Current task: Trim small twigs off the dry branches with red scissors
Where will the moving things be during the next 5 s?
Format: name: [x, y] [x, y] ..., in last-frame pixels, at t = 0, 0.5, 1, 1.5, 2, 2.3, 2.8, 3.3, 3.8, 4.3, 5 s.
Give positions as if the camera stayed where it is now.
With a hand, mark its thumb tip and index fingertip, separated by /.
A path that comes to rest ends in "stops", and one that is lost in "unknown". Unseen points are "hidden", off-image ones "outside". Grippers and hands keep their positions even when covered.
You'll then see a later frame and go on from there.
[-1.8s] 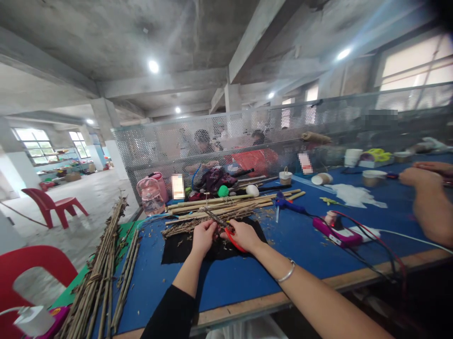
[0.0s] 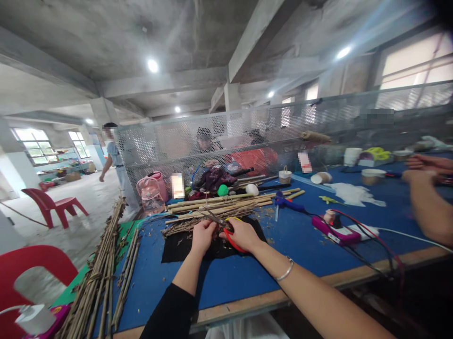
red and yellow scissors: [226, 227] [226, 227] [226, 227] [225, 226] [226, 227] [226, 227] [227, 227] [226, 228] [226, 226] [225, 227] [236, 241]
left hand: [218, 223]/[220, 226] [220, 223]/[221, 227] [218, 222]/[219, 225] [218, 223]/[220, 227] [220, 223]/[221, 225] [218, 221]/[219, 221] [220, 224]/[222, 225] [219, 222]/[220, 223] [219, 225]/[219, 224] [218, 225]/[217, 223] [214, 222]/[212, 221]
right hand: [222, 232]/[228, 227] [221, 232]/[228, 227] [220, 235]/[228, 228] [220, 234]/[228, 228] [220, 233]/[228, 228] [220, 233]/[230, 231] [221, 234]/[229, 227] [221, 233]/[230, 229] [221, 235]/[229, 227] [221, 233]/[230, 229] [240, 246]/[236, 244]

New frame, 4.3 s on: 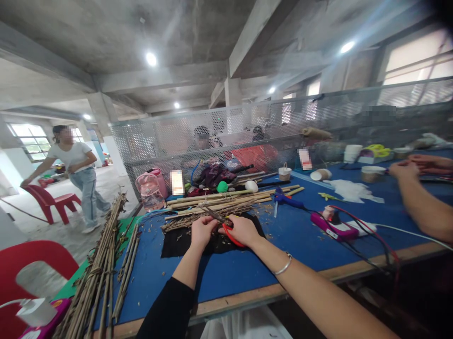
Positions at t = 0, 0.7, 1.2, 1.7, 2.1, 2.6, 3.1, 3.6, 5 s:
red and yellow scissors: [224, 223] [235, 237] [237, 237] [237, 237] [237, 232] [239, 236] [239, 236] [237, 235] [220, 226]
right hand: [220, 229]/[229, 225] [239, 241]/[235, 239] unknown

